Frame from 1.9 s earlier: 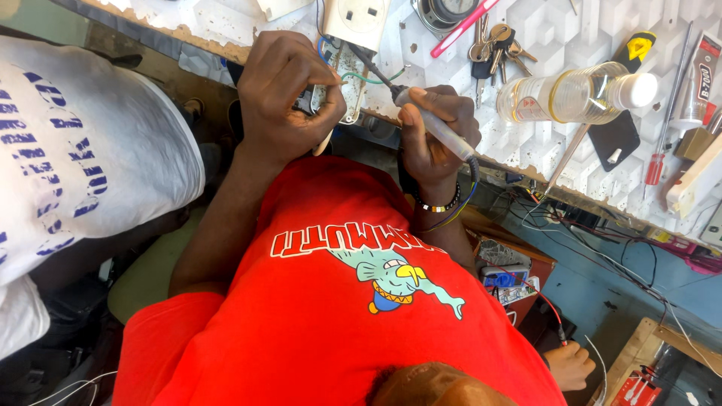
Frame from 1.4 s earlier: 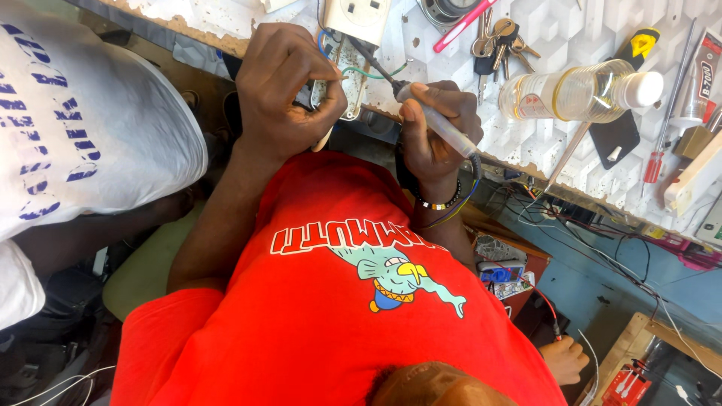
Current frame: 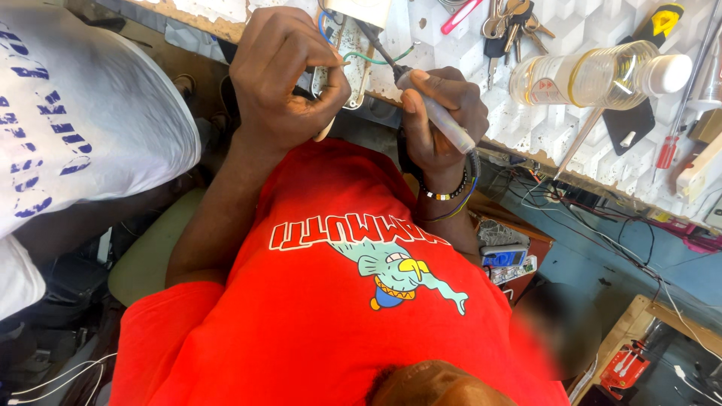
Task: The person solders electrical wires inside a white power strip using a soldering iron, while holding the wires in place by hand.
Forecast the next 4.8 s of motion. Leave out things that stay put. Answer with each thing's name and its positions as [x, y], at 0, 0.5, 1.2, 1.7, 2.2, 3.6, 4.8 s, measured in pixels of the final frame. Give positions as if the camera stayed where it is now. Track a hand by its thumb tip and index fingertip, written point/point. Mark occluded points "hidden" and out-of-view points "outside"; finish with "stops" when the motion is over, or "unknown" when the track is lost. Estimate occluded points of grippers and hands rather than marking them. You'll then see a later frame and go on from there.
left hand: [336, 60]/[328, 61] [335, 63]/[324, 63] [330, 65]/[323, 66] [323, 69]/[323, 66] stops
right hand: [403, 90]/[424, 76] [410, 91]/[425, 77] [422, 88]/[432, 71] [421, 85]/[432, 69] [400, 94]/[416, 78] [397, 106]/[405, 87] [394, 107]/[403, 89]

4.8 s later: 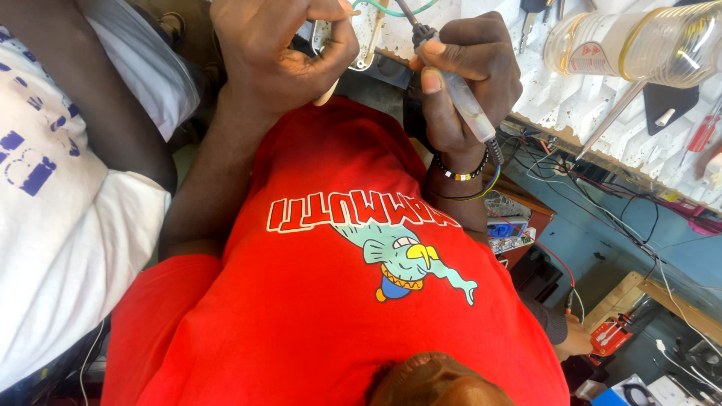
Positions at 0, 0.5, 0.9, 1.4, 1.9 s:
right hand: [423, 73]/[435, 49] [424, 67]/[435, 46] [429, 67]/[440, 45] [442, 78]/[454, 54] [446, 76]/[459, 50]

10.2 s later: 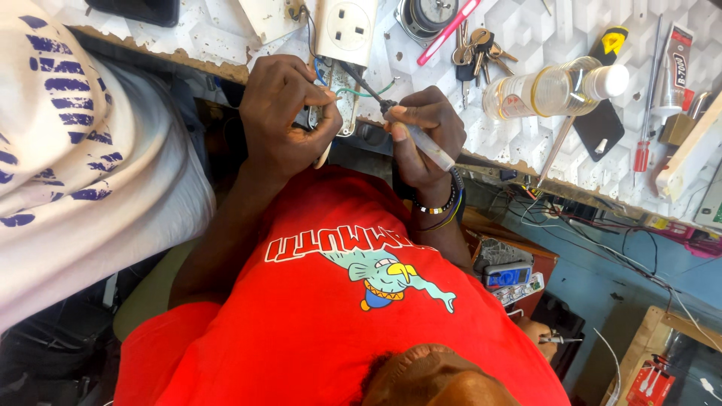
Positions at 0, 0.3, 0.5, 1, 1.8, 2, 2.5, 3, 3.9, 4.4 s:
soldering iron with translucent grey handle: [404, 124] [406, 122] [408, 126] [402, 121] [400, 123] [398, 126] [417, 105] [420, 94] [409, 120] [396, 133]
right hand: [395, 119]/[401, 111] [397, 119]/[403, 111] [396, 118]/[400, 109] [394, 118]/[398, 109] [393, 118]/[398, 111] [390, 119]/[395, 111] [413, 97]/[410, 91] [416, 82]/[418, 89] [396, 114]/[404, 107] [381, 124]/[394, 117]

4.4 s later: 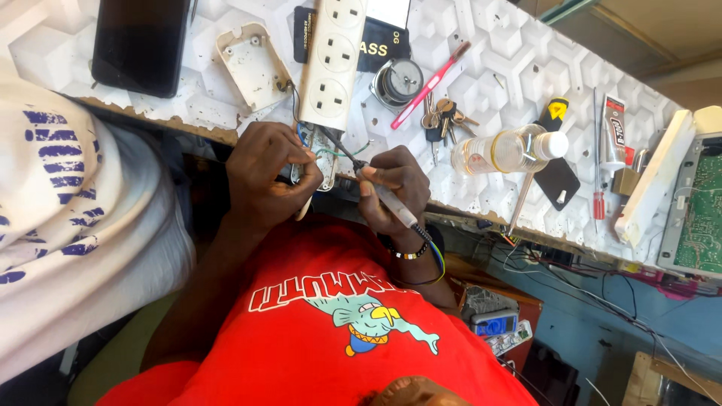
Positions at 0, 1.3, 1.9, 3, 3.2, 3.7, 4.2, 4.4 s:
left hand: [310, 158]/[298, 159] [308, 158]/[303, 158] [304, 159]/[296, 161] [291, 191]/[294, 181] stops

